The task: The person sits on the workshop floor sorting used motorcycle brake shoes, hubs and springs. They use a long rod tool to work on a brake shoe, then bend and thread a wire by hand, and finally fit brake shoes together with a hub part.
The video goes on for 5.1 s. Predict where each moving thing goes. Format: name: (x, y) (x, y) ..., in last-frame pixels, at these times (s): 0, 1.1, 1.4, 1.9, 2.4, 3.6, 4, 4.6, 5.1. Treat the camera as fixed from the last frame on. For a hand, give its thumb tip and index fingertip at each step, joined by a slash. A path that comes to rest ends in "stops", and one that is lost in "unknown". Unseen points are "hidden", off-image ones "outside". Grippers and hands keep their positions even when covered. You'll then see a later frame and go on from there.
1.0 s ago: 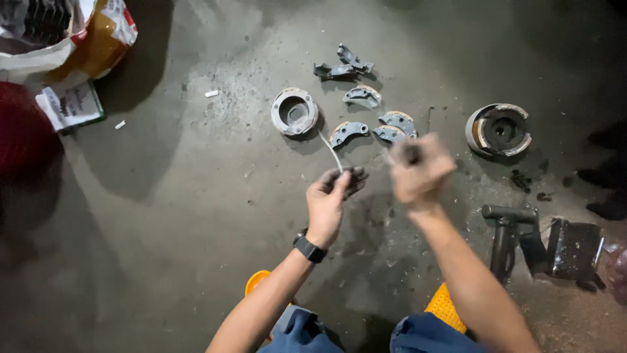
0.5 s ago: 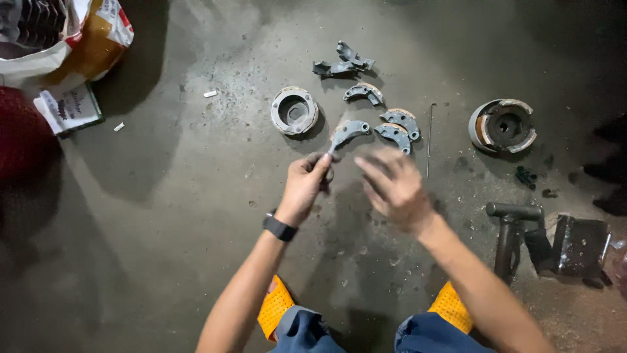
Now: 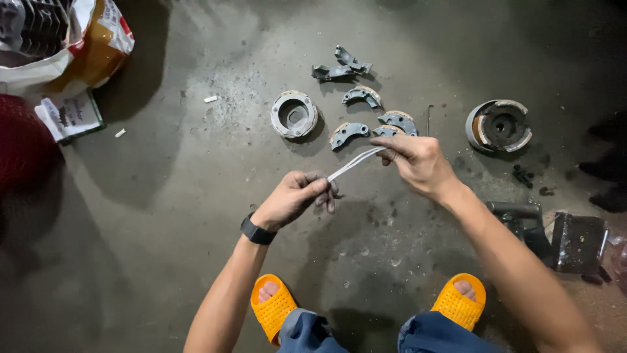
white wire: (355, 162) (349, 171) (359, 216) (363, 215) (352, 212) (357, 204) (373, 206) (371, 207) (525, 260)
left hand: (326, 182)/(335, 193) (346, 183)/(351, 175) (353, 201)/(362, 204) (351, 200)/(355, 200) (342, 203)/(345, 198) (345, 189)/(348, 184) (362, 192)/(364, 184) (350, 205)/(365, 190) (466, 245)/(511, 226)
right hand: (384, 152)/(373, 140) (366, 210)/(357, 193) (364, 208)/(360, 196) (370, 206)/(372, 194) (382, 205)/(371, 191) (374, 194)/(368, 195) (384, 204)/(377, 198) (389, 211)/(383, 191) (498, 285)/(553, 263)

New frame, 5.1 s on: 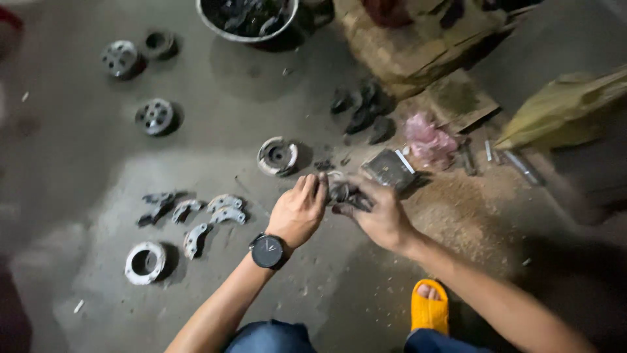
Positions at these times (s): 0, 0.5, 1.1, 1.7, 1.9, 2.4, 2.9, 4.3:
white wire: (336, 184) outside outside outside outside outside outside hidden
left hand: (319, 202)/(321, 175) (588, 92)/(597, 76) outside outside outside outside outside (217, 131)/(216, 133)
right hand: (340, 207)/(340, 175) outside outside outside outside outside outside (448, 124)/(459, 127)

